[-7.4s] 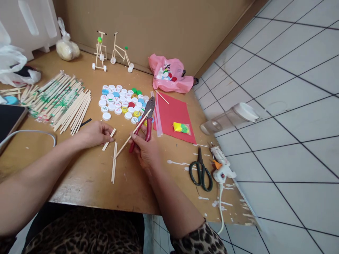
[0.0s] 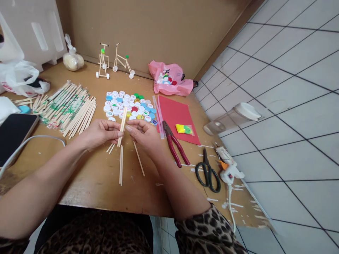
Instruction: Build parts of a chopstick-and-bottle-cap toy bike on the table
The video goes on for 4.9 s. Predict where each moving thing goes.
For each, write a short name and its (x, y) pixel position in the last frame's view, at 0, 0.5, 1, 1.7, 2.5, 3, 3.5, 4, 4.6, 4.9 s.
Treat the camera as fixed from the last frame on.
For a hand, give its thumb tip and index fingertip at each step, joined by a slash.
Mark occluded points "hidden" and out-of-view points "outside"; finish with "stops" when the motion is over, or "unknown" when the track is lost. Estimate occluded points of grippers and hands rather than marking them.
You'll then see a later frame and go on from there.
medium wooden stick: (121, 128) (126, 135) (125, 134) (118, 124) (122, 133) (122, 135) (123, 133) stops
medium wooden stick: (123, 128) (127, 136) (127, 135) (119, 124) (123, 135) (123, 136) (123, 134) stops
left hand: (127, 138)/(124, 133) (128, 143)/(129, 143) (130, 140)/(131, 140) (125, 128)/(124, 126) (128, 140)/(125, 140) (127, 141)/(126, 140) (124, 139)/(124, 138) stops
right hand: (123, 126)/(126, 125) (123, 121)/(131, 129) (125, 121)/(132, 128) (112, 142)/(113, 121) (123, 127)/(126, 129) (122, 127)/(128, 133) (123, 125)/(127, 132) stops

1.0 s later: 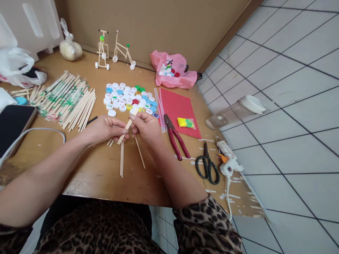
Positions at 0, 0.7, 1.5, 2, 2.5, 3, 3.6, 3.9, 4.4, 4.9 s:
medium wooden stick: (127, 127) (119, 116) (123, 126) (123, 127) (124, 126) (125, 125) (124, 124) (124, 124) (125, 123) (120, 113)
medium wooden stick: (128, 127) (121, 116) (124, 127) (125, 128) (125, 126) (126, 125) (125, 125) (125, 125) (126, 124) (121, 113)
left hand: (132, 133)/(132, 133) (126, 121)/(125, 119) (129, 133)/(126, 133) (128, 133)/(127, 133) (125, 131)/(125, 130) (125, 129)/(125, 129) (126, 129)/(124, 130) (126, 129)/(124, 131) (125, 128)/(125, 129) (122, 118)/(119, 119)
right hand: (126, 112)/(134, 120) (113, 135)/(114, 113) (124, 119)/(127, 122) (123, 119)/(129, 126) (124, 118)/(128, 125) (125, 117)/(129, 124) (125, 116)/(129, 124) (125, 116)/(129, 124) (124, 115)/(129, 124) (161, 124)/(163, 119)

